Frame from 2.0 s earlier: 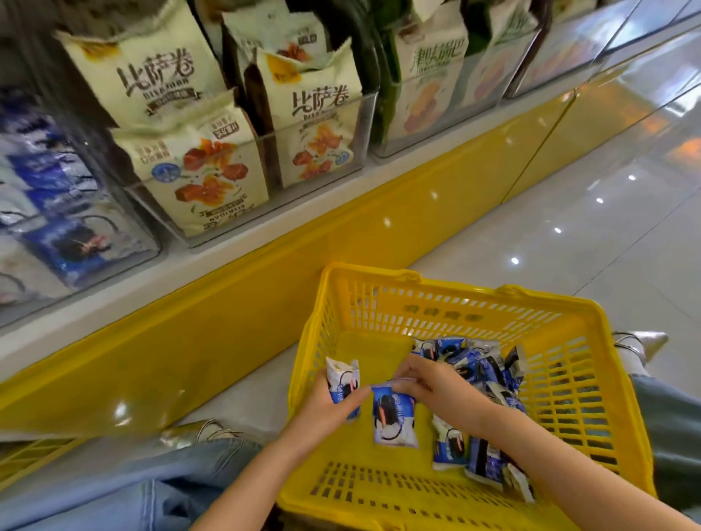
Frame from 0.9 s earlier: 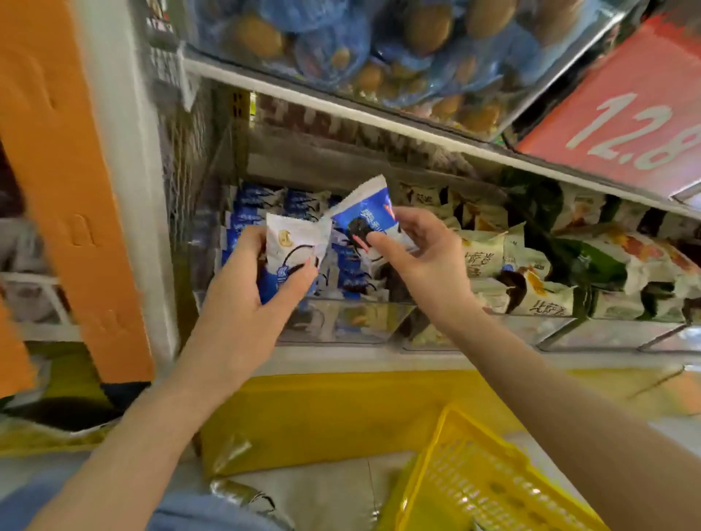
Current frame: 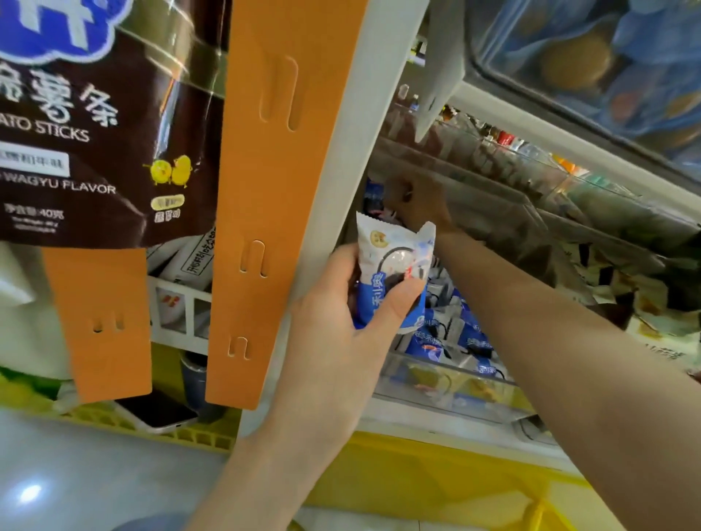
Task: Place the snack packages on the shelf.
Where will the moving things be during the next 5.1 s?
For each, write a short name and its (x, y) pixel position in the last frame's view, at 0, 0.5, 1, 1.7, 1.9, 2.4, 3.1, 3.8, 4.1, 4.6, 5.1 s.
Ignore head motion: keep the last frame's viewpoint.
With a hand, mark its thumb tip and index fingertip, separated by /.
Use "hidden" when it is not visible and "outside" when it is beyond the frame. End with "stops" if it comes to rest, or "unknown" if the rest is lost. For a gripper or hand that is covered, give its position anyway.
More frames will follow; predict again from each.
blue and white cookie packet: (392, 274) (402, 285) (481, 321) (439, 239) (391, 206) (380, 203) stops
left hand: (425, 283)/(410, 247) (429, 282)/(425, 253) (482, 351)/(474, 303) (435, 364)/(423, 365) (435, 358)/(422, 364) (426, 360)/(423, 362) (518, 508)/(522, 474) outside outside outside outside
right hand: (391, 192)/(391, 188) (443, 214)/(411, 233) (505, 352)/(472, 321) (438, 237)/(453, 231) (391, 206)/(409, 212) (391, 198)/(416, 189) outside/(595, 520) outside outside outside outside

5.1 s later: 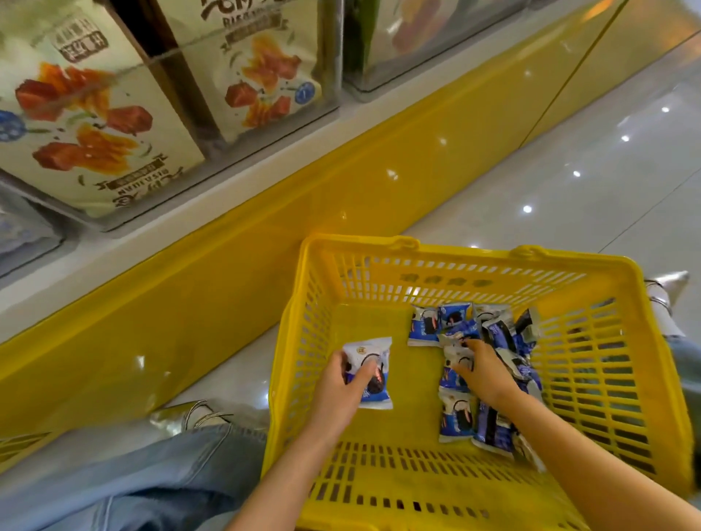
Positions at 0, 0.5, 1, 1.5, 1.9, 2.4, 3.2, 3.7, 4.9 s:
blue and white cookie packet: (368, 372) (365, 370) (342, 368) (212, 359) outside outside outside outside outside
blue and white cookie packet: (457, 367) (447, 373) (403, 353) (254, 384) outside outside outside hidden hidden
left hand: (374, 356)/(370, 349) (371, 352)/(366, 344) (349, 356)/(336, 349) (219, 349)/(210, 330) outside unknown
right hand: (453, 362)/(462, 341) (437, 375)/(459, 356) (406, 326)/(400, 338) (249, 352)/(250, 338) outside outside outside unknown

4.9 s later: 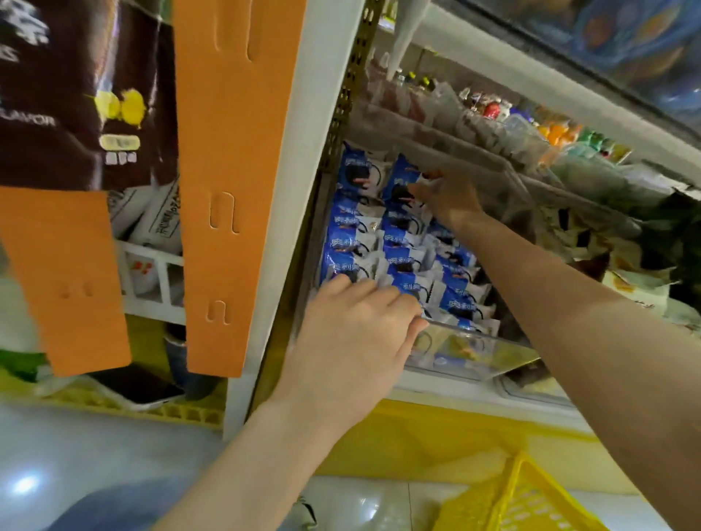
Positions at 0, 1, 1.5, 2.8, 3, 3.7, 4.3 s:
left hand: (426, 316)/(414, 321) (469, 396)/(482, 361) (506, 524)/(494, 492) outside outside outside outside
right hand: (410, 179)/(420, 172) (568, 449)/(546, 391) outside outside outside outside outside

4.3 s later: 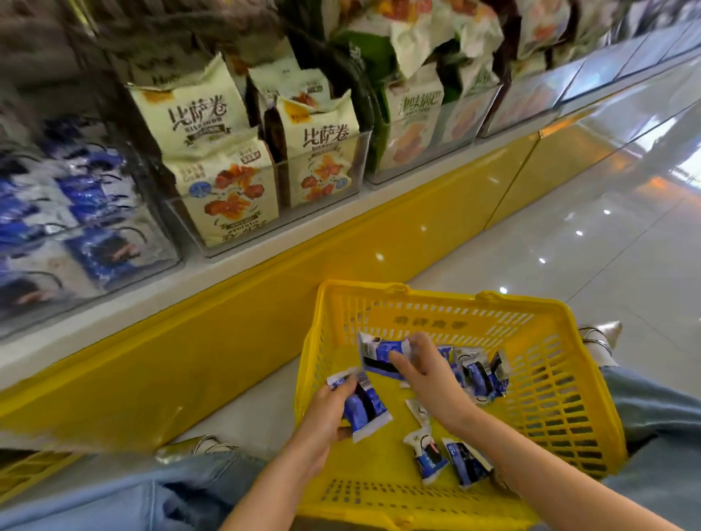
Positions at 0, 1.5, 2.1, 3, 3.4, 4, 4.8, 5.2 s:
blue and white cookie packet: (360, 403) outside outside outside outside outside outside outside
blue and white cookie packet: (383, 356) outside (4, 135) outside stops
left hand: (356, 375)/(365, 378) outside outside outside outside outside outside outside
right hand: (388, 350)/(396, 349) outside/(8, 93) outside/(21, 140) outside outside outside outside outside

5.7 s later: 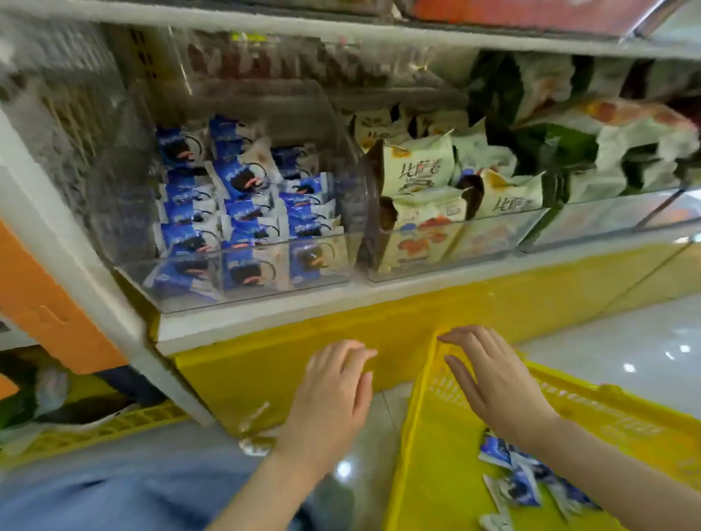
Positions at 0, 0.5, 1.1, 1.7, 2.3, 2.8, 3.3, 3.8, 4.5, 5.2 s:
blue and white cookie packet: hidden hidden outside (522, 476) (492, 464) (461, 468) (431, 415) (355, 352) (196, 249) (68, 222)
blue and white cookie packet: hidden outside outside outside outside (519, 489) (466, 440) (394, 376) (234, 231) (179, 147)
left hand: (373, 370)/(378, 354) (426, 387)/(414, 373) (430, 385)/(429, 392) (528, 503)/(521, 470) (494, 475)/(495, 458) (472, 470)/(462, 453) (447, 410)/(460, 409) (371, 339)/(387, 338) (242, 237)/(239, 222) (121, 214)/(92, 197)
right hand: (444, 344)/(437, 342) outside/(557, 516) outside (519, 458)/(510, 466) outside (507, 475)/(514, 483) (466, 429)/(449, 405) (385, 392)/(381, 349) (260, 254)/(276, 210) (186, 155)/(199, 132)

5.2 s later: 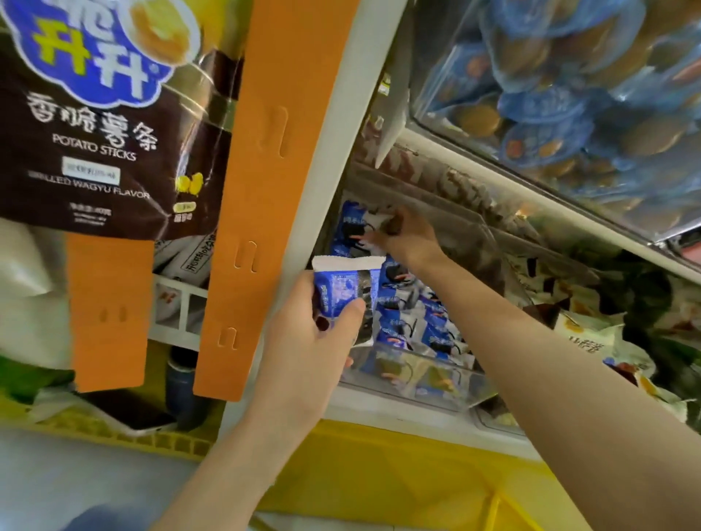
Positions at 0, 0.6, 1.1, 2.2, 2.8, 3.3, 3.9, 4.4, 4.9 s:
blue and white cookie packet: (346, 296) (346, 287) (401, 306) (412, 331) (356, 242) (349, 245) (394, 267) hidden hidden
blue and white cookie packet: (361, 224) (357, 230) (367, 241) (367, 241) hidden hidden hidden hidden hidden
left hand: (363, 294)/(361, 277) (366, 291)/(359, 270) (407, 324)/(392, 286) (390, 333)/(410, 292) (382, 346)/(382, 350) (380, 340)/(380, 345) (465, 477)/(461, 459) outside outside
right hand: (363, 232)/(377, 217) (350, 236)/(353, 218) (410, 291)/(395, 294) (407, 338)/(404, 284) (356, 244)/(367, 224) (358, 243)/(366, 216) (561, 509)/(532, 478) outside outside

